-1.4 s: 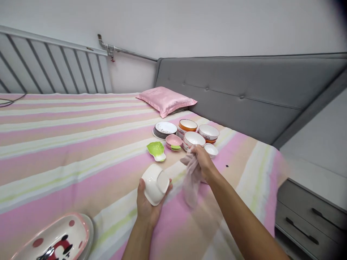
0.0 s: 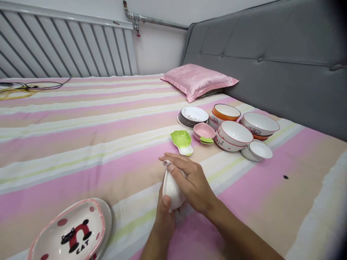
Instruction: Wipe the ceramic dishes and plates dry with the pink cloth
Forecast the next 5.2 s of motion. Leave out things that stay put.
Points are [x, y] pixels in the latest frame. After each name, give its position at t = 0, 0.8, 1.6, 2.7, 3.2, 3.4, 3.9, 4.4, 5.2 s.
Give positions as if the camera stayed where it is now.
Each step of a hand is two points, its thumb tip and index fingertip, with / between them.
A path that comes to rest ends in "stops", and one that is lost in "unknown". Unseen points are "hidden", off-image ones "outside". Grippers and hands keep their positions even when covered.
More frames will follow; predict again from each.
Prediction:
small white square bowl with red cartoon print: [172, 189] hidden [169, 193] [164, 187] [162, 184] [161, 184] [158, 183] [157, 182] [161, 183]
pale pink cloth: [182, 173] [182, 174] [166, 175] [199, 182] [209, 164] [231, 151] [200, 220] [197, 219] [194, 212]
left hand: [164, 192]/[172, 173] [148, 199]/[157, 174] [150, 183]/[171, 171] [136, 185]/[161, 163] [134, 186]/[158, 162] [135, 185]/[156, 161] [133, 187]/[159, 161] [133, 185]/[158, 161] [136, 185]/[165, 161]
right hand: [170, 166]/[158, 158] [143, 204]/[133, 182] [167, 174]/[158, 168] [198, 153]/[185, 150] [231, 137]/[231, 128] [256, 136]/[265, 129] [206, 171]/[197, 172] [199, 184]/[192, 182] [206, 180]/[202, 168]

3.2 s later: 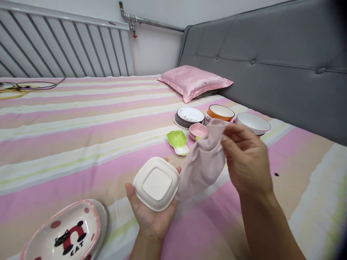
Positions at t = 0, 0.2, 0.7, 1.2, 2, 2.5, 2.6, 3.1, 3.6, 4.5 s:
small white square bowl with red cartoon print: [157, 183] [156, 183] [153, 182] [152, 182] [156, 183] [164, 184] [164, 183] [156, 191] [154, 189] hidden
pale pink cloth: [202, 162] [221, 150] [192, 217] [191, 217] [189, 211] [192, 202] [191, 201] [175, 220] [171, 220] [182, 220]
left hand: [129, 186]/[153, 162] [129, 185]/[152, 161] [128, 186]/[154, 161] [128, 185]/[153, 161] [130, 185]/[159, 161] [140, 182]/[162, 165] [143, 183]/[163, 165] [135, 181]/[155, 168] [138, 185]/[156, 170] unknown
right hand: [221, 136]/[221, 128] [243, 135]/[251, 129] [199, 170]/[191, 171] [194, 183]/[187, 181] [200, 179]/[197, 167] [199, 155]/[192, 146] [200, 154]/[191, 146] [152, 192]/[141, 178] [149, 190]/[142, 176] [166, 163]/[156, 163]

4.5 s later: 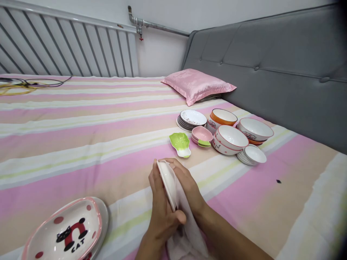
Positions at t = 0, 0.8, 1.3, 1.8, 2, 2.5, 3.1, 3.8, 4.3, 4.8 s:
small white square bowl with red cartoon print: hidden [174, 184] [171, 184] [157, 189] [154, 186] [150, 184] [150, 186] [159, 186] [153, 184] [152, 184]
pale pink cloth: [185, 220] [186, 226] [183, 226] [175, 234] [177, 235] [176, 225] [182, 223] [185, 205] [177, 212] [166, 180]
right hand: [171, 164]/[160, 163] [174, 159]/[167, 165] [178, 161]/[165, 157] [158, 188]/[145, 177] [148, 197]/[139, 184] [149, 201]/[137, 184] [163, 185]/[151, 165] [186, 153]/[180, 156] [174, 170]/[160, 164] [154, 198]/[148, 173]

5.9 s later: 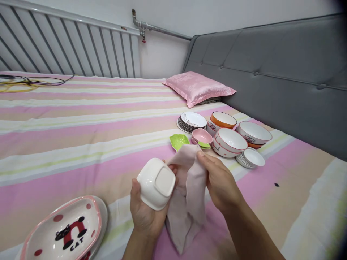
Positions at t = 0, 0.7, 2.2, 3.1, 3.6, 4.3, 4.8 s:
small white square bowl with red cartoon print: [156, 183] [155, 191] [150, 185] [145, 183] [146, 183] [145, 181] [160, 188]
pale pink cloth: [188, 194] [176, 232] [177, 223] [174, 219] [173, 212] [162, 189] [169, 216]
left hand: [133, 177]/[157, 162] [140, 179]/[155, 172] [128, 183]/[149, 164] [120, 181]/[144, 163] [114, 185]/[146, 162] [121, 186]/[159, 178] unknown
right hand: [198, 151]/[184, 162] [151, 195]/[141, 178] [167, 173]/[158, 159] [168, 182]/[160, 170] [173, 188]/[168, 187] [160, 198]/[153, 201] [163, 189]/[158, 192]

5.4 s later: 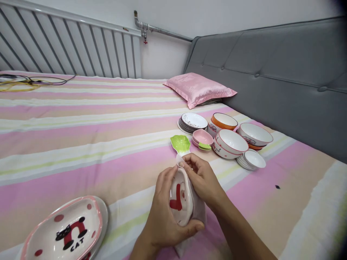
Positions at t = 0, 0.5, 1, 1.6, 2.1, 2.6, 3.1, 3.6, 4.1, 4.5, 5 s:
small white square bowl with red cartoon print: [180, 196] [177, 189] [176, 188] [161, 181] [151, 181] [167, 190] [168, 190] [169, 190] [168, 186] [168, 186] [164, 185]
pale pink cloth: [197, 206] [195, 212] [190, 221] [185, 214] [183, 206] [198, 194] [193, 215] [194, 216] [194, 220] [195, 221] [193, 218]
left hand: [200, 221]/[178, 167] [186, 197]/[170, 163] [186, 195]/[172, 163] [137, 181]/[156, 167] [125, 179]/[143, 166] [143, 174]/[164, 172] [149, 172]/[168, 172] [152, 172]/[167, 170] [160, 175]/[168, 173] [161, 178]/[168, 179] [161, 186]/[167, 180]
right hand: [181, 163]/[179, 166] [182, 164]/[181, 164] [180, 172]/[177, 173] [172, 169]/[170, 168] [183, 166]/[179, 165] [196, 156]/[202, 147] [174, 186]/[168, 178] [179, 176]/[166, 172] [176, 184]/[168, 180] [180, 192]/[168, 191] [171, 201]/[160, 199]

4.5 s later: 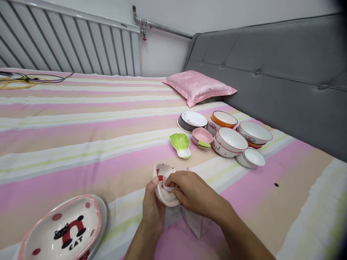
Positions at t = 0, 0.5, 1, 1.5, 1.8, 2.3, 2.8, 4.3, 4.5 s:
small white square bowl with red cartoon print: [166, 185] [163, 184] [159, 182] [156, 182] [154, 181] [155, 180] [164, 184] [157, 180] [157, 180]
pale pink cloth: [194, 220] [192, 216] [188, 222] [186, 209] [187, 202] [188, 197] [189, 182] [185, 186] [186, 185]
left hand: [160, 176]/[167, 177] [160, 185]/[166, 179] [164, 191]/[156, 169] [148, 181]/[157, 173] [142, 179]/[151, 169] [139, 178]/[148, 170] [147, 177]/[158, 173] [142, 174]/[150, 165] [143, 174]/[152, 165]
right hand: [179, 190]/[167, 190] [169, 200]/[158, 198] [164, 200]/[155, 198] [173, 180]/[167, 176] [186, 186]/[180, 178] [188, 175]/[187, 179] [197, 154]/[186, 153] [190, 176]/[188, 164] [190, 174]/[187, 167]

